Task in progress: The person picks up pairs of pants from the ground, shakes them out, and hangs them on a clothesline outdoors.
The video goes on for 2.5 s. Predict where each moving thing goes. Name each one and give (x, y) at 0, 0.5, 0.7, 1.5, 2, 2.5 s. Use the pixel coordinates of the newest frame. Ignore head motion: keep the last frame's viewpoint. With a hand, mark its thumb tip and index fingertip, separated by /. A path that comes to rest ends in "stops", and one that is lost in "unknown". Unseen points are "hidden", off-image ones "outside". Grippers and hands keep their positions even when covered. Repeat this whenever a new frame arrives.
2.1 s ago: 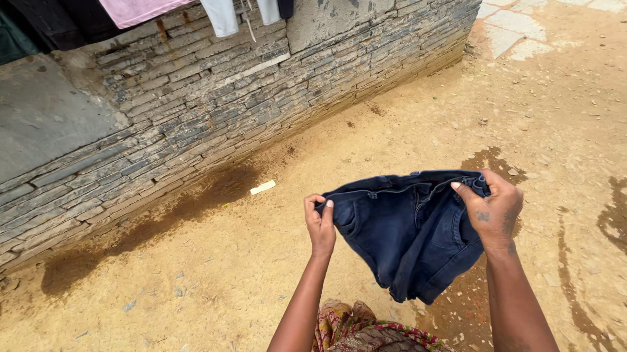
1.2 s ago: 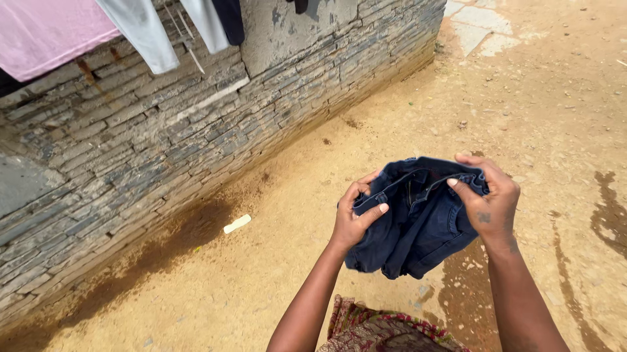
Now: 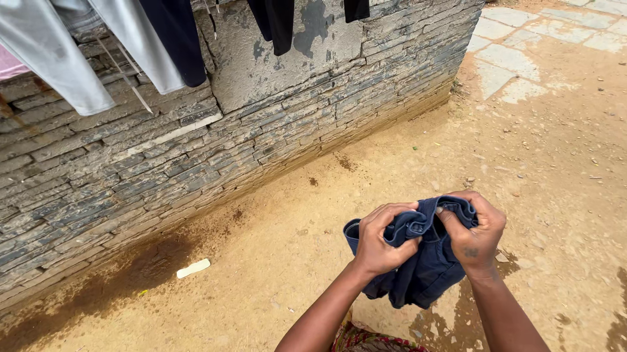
blue denim jeans: (421, 249) (423, 169) (417, 147) (443, 79) (424, 39) outside
left hand: (415, 237)/(411, 210) (438, 171)/(431, 123) (425, 144)/(430, 103) (445, 72)/(439, 51) (420, 30)/(415, 15) outside
right hand: (441, 206)/(445, 200) (439, 137)/(441, 130) (438, 118)/(439, 109) (446, 61)/(445, 52) (437, 46)/(445, 40) (393, 31)/(417, 1)

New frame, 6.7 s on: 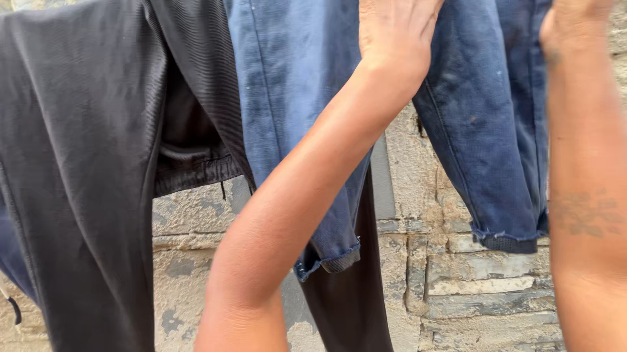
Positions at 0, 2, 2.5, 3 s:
blue denim jeans: hidden (373, 57) (416, 76) (370, 72)

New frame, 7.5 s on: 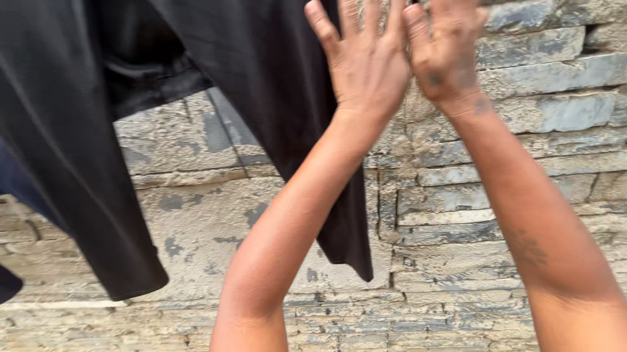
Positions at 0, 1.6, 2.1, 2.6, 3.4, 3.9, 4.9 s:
black track pants: (167, 64) (241, 32) (350, 12) (407, 32) (341, 143) (341, 143) hidden
left hand: (394, 26)/outside (208, 7)/outside outside (483, 18)/outside (305, 120)/(293, 61) (178, 157)/(143, 115) (58, 283)/(19, 261)
right hand: (388, 16)/outside outside unknown

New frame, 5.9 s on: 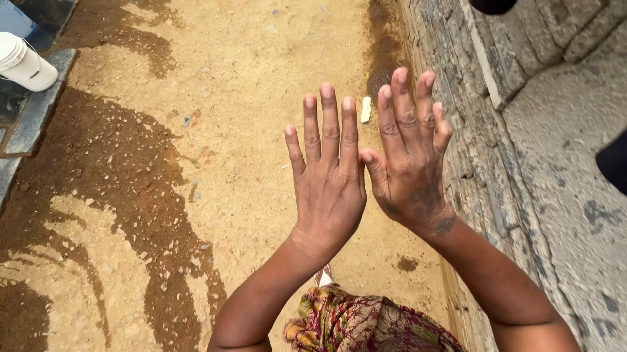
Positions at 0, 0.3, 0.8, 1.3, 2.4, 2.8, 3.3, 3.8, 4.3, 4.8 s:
left hand: (359, 147)/(345, 97) (301, 114)/(289, 68) (267, 64)/(253, 33) outside outside outside outside outside outside outside
right hand: (365, 146)/(385, 86) (304, 108)/(317, 59) (269, 59)/(278, 17) outside outside outside outside outside outside outside

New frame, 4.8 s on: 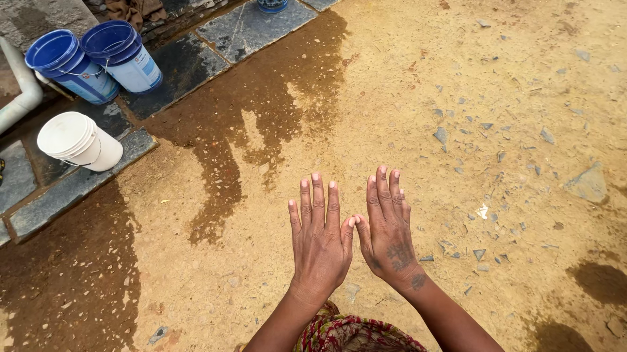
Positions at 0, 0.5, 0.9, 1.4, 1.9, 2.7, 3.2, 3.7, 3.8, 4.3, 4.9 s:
left hand: (352, 217)/(330, 184) (334, 115)/(312, 90) (335, 72)/(317, 49) (344, 15)/outside outside outside outside outside outside outside outside
right hand: (358, 213)/(374, 176) (339, 112)/(352, 80) (344, 66)/(357, 40) (351, 11)/outside outside outside outside outside outside outside outside

